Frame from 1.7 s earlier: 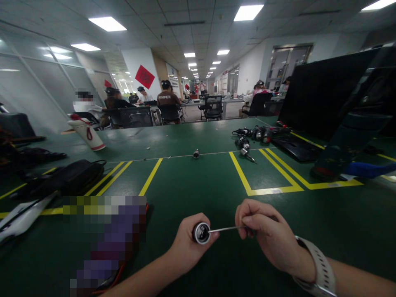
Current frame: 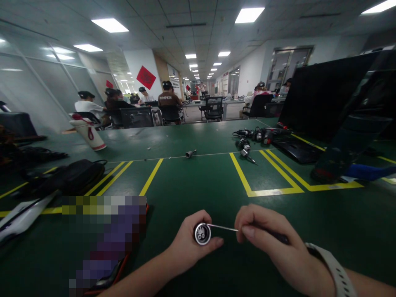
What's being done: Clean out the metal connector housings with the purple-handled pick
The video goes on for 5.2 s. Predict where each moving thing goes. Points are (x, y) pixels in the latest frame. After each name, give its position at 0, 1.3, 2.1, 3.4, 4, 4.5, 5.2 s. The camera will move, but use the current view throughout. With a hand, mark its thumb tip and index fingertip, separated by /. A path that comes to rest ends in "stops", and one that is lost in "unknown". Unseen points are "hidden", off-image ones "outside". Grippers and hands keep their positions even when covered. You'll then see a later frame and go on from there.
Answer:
purple-handled pick: (247, 232) (241, 237) (245, 227) (290, 164) (224, 156) (223, 168) (220, 192)
metal connector housing: (202, 233) (207, 239) (202, 232) (284, 171) (276, 169) stops
metal connector housing: (191, 153) (191, 153) (191, 153) (191, 153) (191, 153) (197, 173) (211, 214)
left hand: (223, 243)/(210, 235) (216, 239)/(212, 243) (217, 236)/(209, 235) (213, 234)/(221, 217) (212, 235)/(221, 219) (213, 239)/(223, 221) (203, 221)/(204, 198)
right hand: (243, 228)/(243, 246) (234, 234)/(237, 249) (240, 227)/(235, 234) (280, 172)/(282, 168) (218, 168)/(217, 162) unknown

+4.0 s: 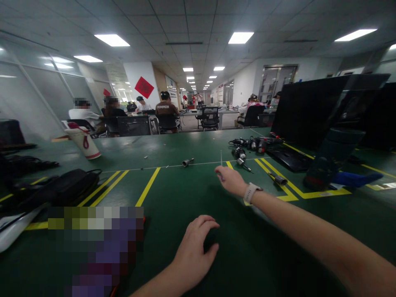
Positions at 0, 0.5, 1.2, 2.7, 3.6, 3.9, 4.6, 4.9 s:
purple-handled pick: (222, 165) (221, 177) (219, 201) (231, 223) (236, 227) (232, 229) (234, 235) (229, 227)
metal connector housing: (187, 163) (195, 182) (211, 223) (201, 227) (203, 229) (200, 233) stops
left hand: (212, 246)/(221, 229) (212, 251)/(222, 232) (202, 232)/(203, 208) (207, 232)/(208, 226) (208, 233)/(208, 228) (209, 235)/(206, 235) (208, 237)/(207, 238) (209, 237)/(207, 239)

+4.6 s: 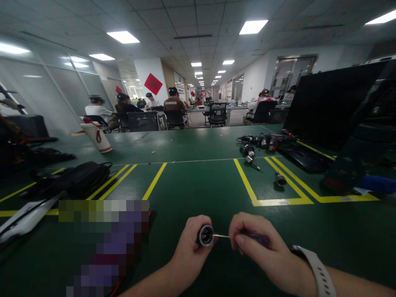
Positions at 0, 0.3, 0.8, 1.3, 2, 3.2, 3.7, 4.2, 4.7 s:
purple-handled pick: (241, 238) (236, 229) (240, 236) (236, 228) (238, 231) (243, 241) (243, 239) (242, 242) (235, 229)
metal connector housing: (205, 235) (205, 236) (206, 236) (206, 236) (207, 238) (204, 230) (200, 227) (205, 233) (204, 232)
left hand: (213, 236)/(212, 237) (214, 236)/(211, 238) (213, 237)/(212, 237) (214, 238)/(212, 239) (215, 238)/(214, 240) (218, 233)/(212, 234) (215, 230)/(214, 226) (214, 237)/(213, 234) (213, 232)/(212, 234)
right hand: (236, 236)/(236, 248) (236, 226)/(233, 231) (236, 235)/(235, 246) (237, 224)/(234, 230) (237, 226)/(235, 234) (242, 239)/(242, 255) (243, 239)/(241, 254) (239, 235)/(241, 253) (232, 225)/(231, 235)

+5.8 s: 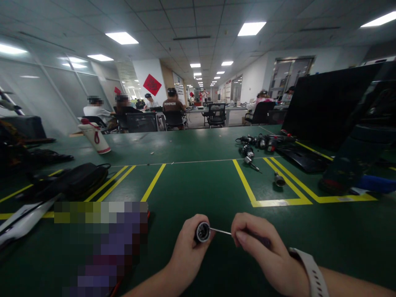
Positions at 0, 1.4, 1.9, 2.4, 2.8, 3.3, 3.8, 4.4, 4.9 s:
purple-handled pick: (239, 236) (235, 254) (236, 255) (223, 228) (212, 239) (259, 175) (273, 176) hidden hidden
metal connector housing: (202, 232) (201, 231) (201, 233) (206, 240) (211, 251) (253, 177) (272, 179) hidden hidden
metal connector housing: (251, 163) (251, 163) (251, 163) (251, 163) (251, 163) (251, 163) (251, 163) (251, 159) (240, 163)
left hand: (211, 232)/(209, 233) (211, 232)/(208, 234) (210, 233)/(208, 236) (212, 244)/(215, 237) (214, 254)/(225, 239) (217, 248)/(220, 216) (218, 253)/(225, 226) (218, 254)/(227, 228) (217, 243)/(223, 223)
right hand: (238, 232)/(239, 249) (235, 256)/(228, 268) (237, 259)/(229, 271) (234, 259)/(220, 262) (216, 268)/(210, 267) (257, 187)/(252, 182) (272, 183)/(272, 183) (248, 165)/(249, 159) (237, 167)/(238, 162)

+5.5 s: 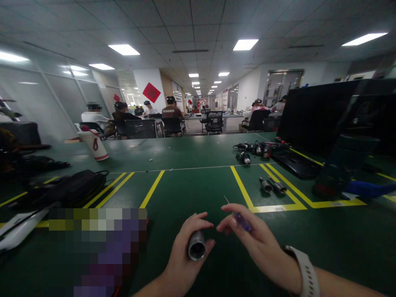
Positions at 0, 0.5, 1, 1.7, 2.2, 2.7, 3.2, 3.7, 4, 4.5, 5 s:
purple-handled pick: (238, 216) (246, 249) (236, 258) (239, 255) (238, 259) (237, 255) (236, 249) (241, 251) (240, 274) (243, 257) (243, 259)
metal connector housing: (197, 246) (200, 247) (198, 246) (198, 247) (199, 247) (198, 246) (199, 245) (201, 249) (205, 253) stops
left hand: (210, 242)/(211, 228) (213, 244)/(209, 248) (211, 241)/(203, 251) (211, 241)/(202, 252) (212, 243)/(203, 252) (212, 241)/(203, 253) (212, 240)/(203, 252) (212, 244)/(205, 256) (214, 248)/(209, 259) (215, 249)/(210, 253) (215, 250)/(210, 258)
right hand: (230, 221)/(221, 213) (237, 243)/(238, 265) (229, 259)/(230, 273) (232, 255)/(236, 271) (235, 262)/(237, 276) (231, 255)/(235, 271) (230, 249)/(232, 266) (234, 249)/(239, 264) (234, 271)/(236, 292) (236, 256)/(244, 273) (237, 259)/(245, 280)

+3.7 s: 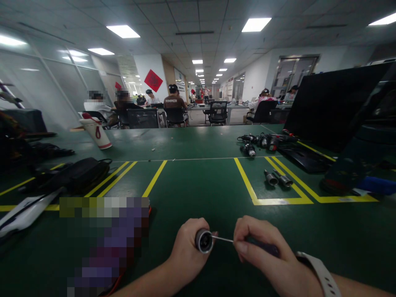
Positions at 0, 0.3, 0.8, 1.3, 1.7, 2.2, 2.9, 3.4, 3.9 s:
purple-handled pick: (245, 243) (245, 267) (248, 250) (248, 252) (246, 243) (250, 254) (212, 239) (267, 174) (269, 175)
metal connector housing: (204, 241) (208, 244) (207, 245) (208, 247) (205, 242) (206, 244) (212, 250) (260, 180) (264, 180)
left hand: (214, 233)/(207, 245) (216, 237)/(211, 247) (217, 239)/(212, 242) (216, 240)/(212, 247) (216, 237)/(210, 242) (217, 240)/(211, 243) (213, 250)/(218, 250) (217, 242)/(217, 208) (216, 246)/(223, 220)
right hand: (238, 242)/(243, 256) (238, 263)/(239, 284) (240, 248)/(249, 266) (241, 252)/(249, 273) (241, 242)/(246, 257) (245, 254)/(250, 271) (212, 265)/(211, 268) (267, 192)/(259, 187) (264, 187)/(263, 184)

